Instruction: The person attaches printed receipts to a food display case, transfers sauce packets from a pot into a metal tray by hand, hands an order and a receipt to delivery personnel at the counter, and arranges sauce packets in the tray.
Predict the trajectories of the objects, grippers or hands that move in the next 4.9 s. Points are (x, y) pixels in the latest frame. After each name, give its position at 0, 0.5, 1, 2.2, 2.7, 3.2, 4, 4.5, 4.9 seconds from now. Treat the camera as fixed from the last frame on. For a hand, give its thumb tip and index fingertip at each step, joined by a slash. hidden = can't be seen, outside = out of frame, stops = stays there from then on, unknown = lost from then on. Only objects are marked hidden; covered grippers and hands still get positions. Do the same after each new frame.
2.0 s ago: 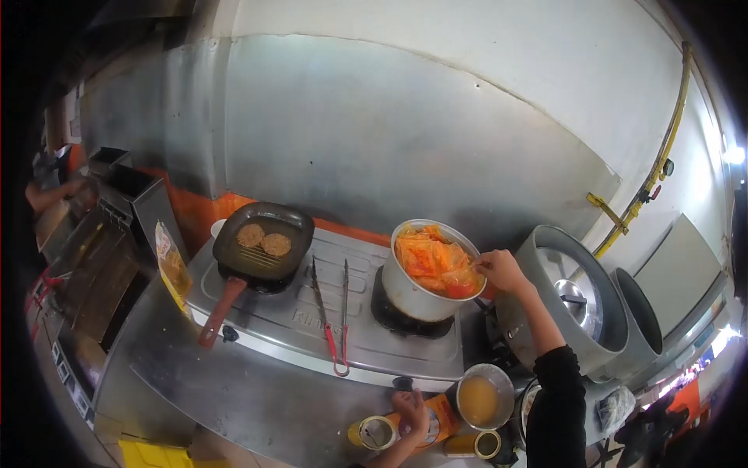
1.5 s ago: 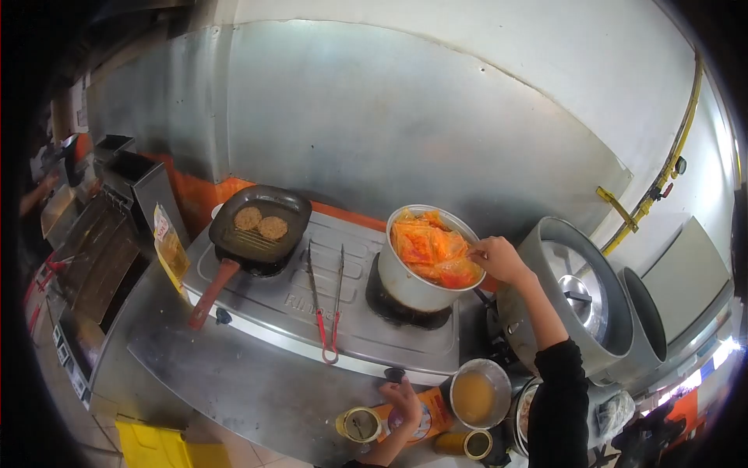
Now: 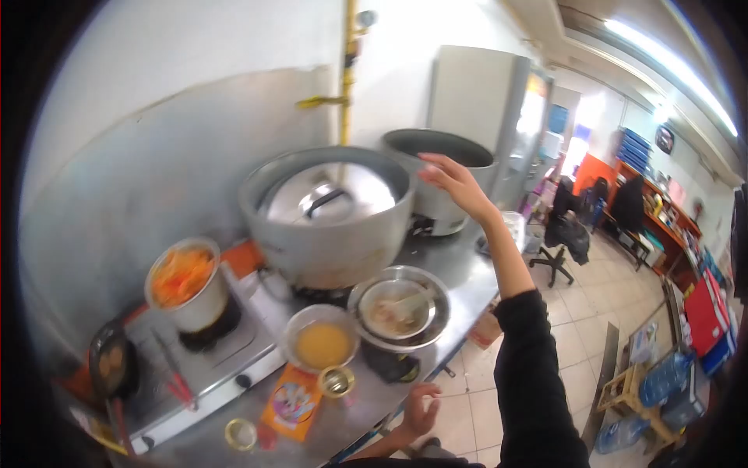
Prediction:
rectangular metal tray: hidden hidden (564, 155) (537, 156) (546, 148) (556, 197) (550, 380) outside (247, 435)
left hand: (440, 397)/(436, 386) (591, 360)/(590, 354) (612, 270)/(613, 274) (526, 175)/(524, 164) (538, 178)/(534, 171) (580, 232)/(573, 241) (602, 362)/(593, 367) outside outside
right hand: (431, 169)/(424, 159) (589, 297)/(584, 297) (625, 309)/(621, 315) (533, 171)/(530, 176) (541, 166)/(540, 168) (557, 192)/(556, 193) (559, 322)/(551, 333) (428, 289)/(405, 289) (202, 261)/(200, 254)

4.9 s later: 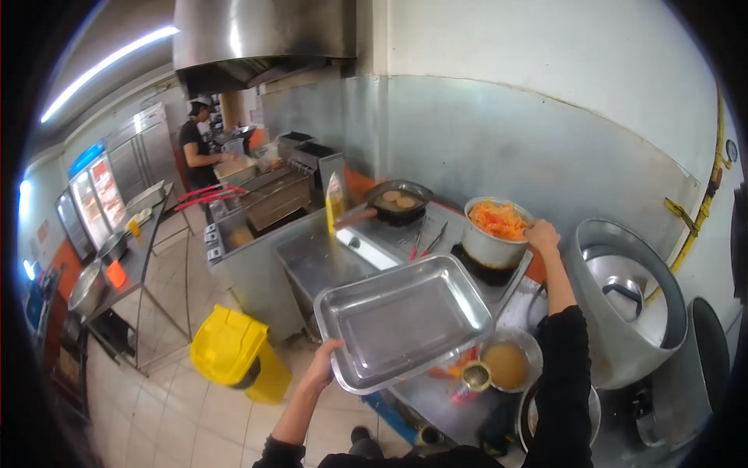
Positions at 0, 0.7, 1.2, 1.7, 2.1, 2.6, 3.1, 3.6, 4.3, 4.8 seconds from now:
rectangular metal tray: (403, 322) (432, 305) (439, 299) (434, 303) (436, 304) (431, 302) (435, 298) (429, 297) (431, 303) (432, 304)
red-orange sauce packet: hidden (495, 232) (441, 218) (427, 275) hidden hidden hidden hidden hidden hidden
orange sauce packet: hidden hidden hidden (494, 214) (423, 274) (416, 277) hidden hidden hidden hidden
left hand: (340, 338)/(349, 337) (378, 259)/(384, 270) (390, 259)/(397, 271) (382, 270)/(390, 280) (384, 271)/(393, 280) (380, 276)/(388, 286) (384, 275)/(392, 285) (376, 274)/(380, 283) (376, 273)/(386, 282) (377, 273)/(388, 283)
right hand: (525, 226)/(529, 223) (500, 214)/(507, 214) (455, 218)/(456, 213) (501, 202)/(502, 200) (460, 229)/(460, 226) (499, 212)/(505, 210) (462, 212)/(464, 209) (498, 206)/(505, 201) (436, 239)/(439, 235) (445, 239)/(445, 235)

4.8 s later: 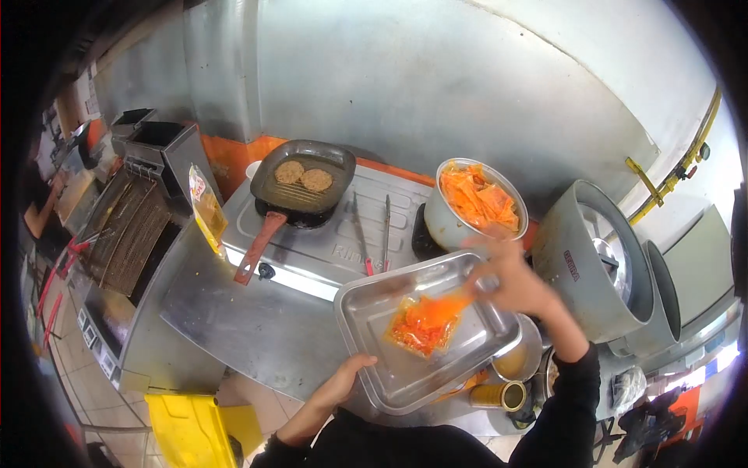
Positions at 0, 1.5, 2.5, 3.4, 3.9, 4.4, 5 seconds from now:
orange sauce packet: (439, 310) (417, 326) hidden hidden hidden hidden hidden
orange sauce packet: hidden (513, 214) (452, 316) (453, 314) hidden hidden hidden
orange sauce packet: hidden hidden (501, 217) (517, 225) (424, 333) (426, 333) hidden
left hand: (372, 356)/(385, 354) (370, 358)/(379, 360) (388, 364)/(400, 364) (392, 363)/(401, 355) (385, 369)/(394, 362) (387, 364)/(399, 363) (382, 371)/(393, 368)
right hand: (477, 287)/(478, 281) (531, 193)/(532, 194) (510, 221)/(513, 214) (539, 221)/(539, 220) (489, 227)/(490, 224) (534, 214)/(531, 209) (470, 211)/(471, 207)

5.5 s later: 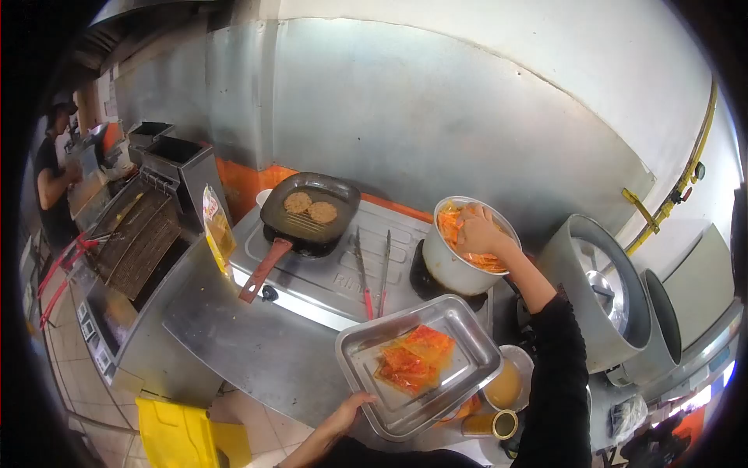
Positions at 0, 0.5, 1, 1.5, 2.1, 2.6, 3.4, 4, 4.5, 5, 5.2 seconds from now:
rectangular metal tray: (418, 366) (418, 367) (417, 368) (416, 368) (421, 365) (424, 362) (426, 361) (432, 361) stops
orange sauce packet: hidden hidden hidden hidden hidden hidden (484, 254) (451, 359) (446, 379) stops
left hand: (371, 393)/(380, 391) (372, 392)/(381, 392) (371, 393)/(379, 392) (371, 393)/(378, 392) (373, 388)/(381, 387) (374, 387)/(384, 385) (374, 389)/(378, 385) (383, 386)/(389, 385) (380, 388)/(389, 389) (382, 381)/(389, 382) (384, 381)/(391, 379)
right hand: (463, 243)/(463, 232) (464, 251)/(464, 241) (464, 239)/(467, 233) (459, 245)/(465, 229) (503, 230)/(504, 225) (498, 260)/(496, 256) (484, 256)/(483, 255) (502, 279)/(497, 274) (482, 254)/(484, 251) (518, 272)/(513, 269) (507, 258)/(506, 255)

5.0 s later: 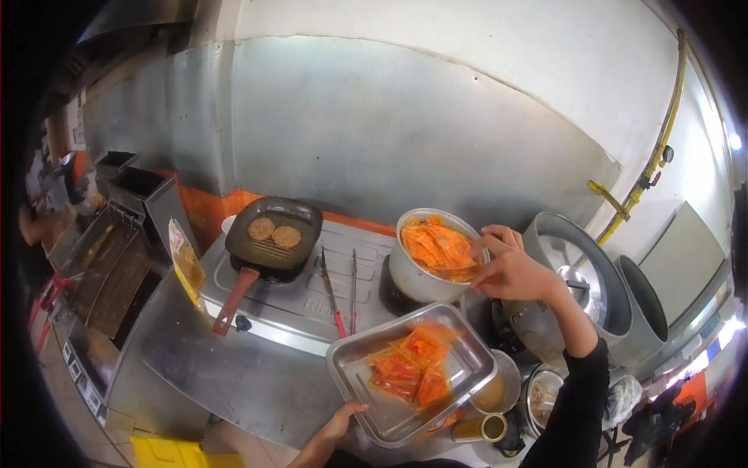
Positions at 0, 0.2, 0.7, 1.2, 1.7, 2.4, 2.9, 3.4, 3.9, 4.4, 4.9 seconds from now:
orange sauce packet: hidden hidden hidden hidden hidden hidden (465, 271) (480, 259) (419, 366) (406, 383) (408, 384)
right hand: (486, 282)/(481, 280) (475, 267)/(474, 264) (462, 273)/(461, 272) (465, 275)/(462, 272) (475, 253)/(474, 250) (488, 252)/(493, 242) (477, 257)/(488, 243) (489, 242)/(499, 231) (491, 296)/(490, 294) (479, 262)/(479, 250) (474, 268)/(479, 258)

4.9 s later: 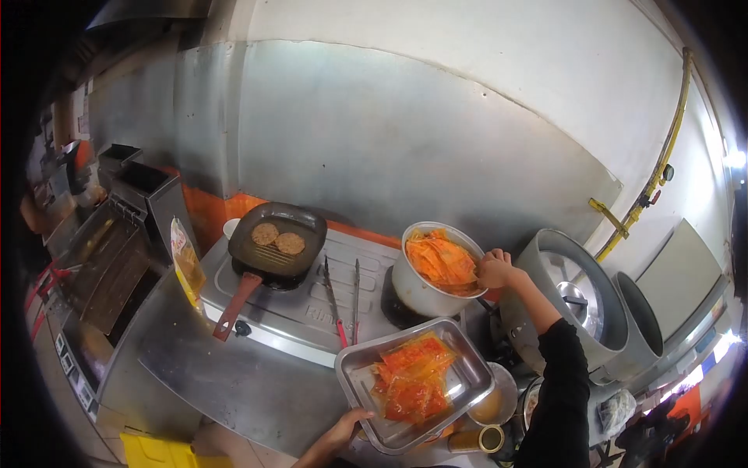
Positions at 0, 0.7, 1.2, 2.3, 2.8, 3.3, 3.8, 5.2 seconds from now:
left hand: (371, 409)/(379, 406) (369, 406)/(377, 404) (371, 405)/(378, 403) (367, 395)/(372, 389) stops
right hand: (477, 282)/(482, 272) (473, 288)/(473, 285) (470, 282)/(467, 279) (484, 263)/(487, 261) (487, 316)/(484, 312) (440, 273)/(440, 271) (452, 262)/(454, 259) (476, 297)/(476, 292)

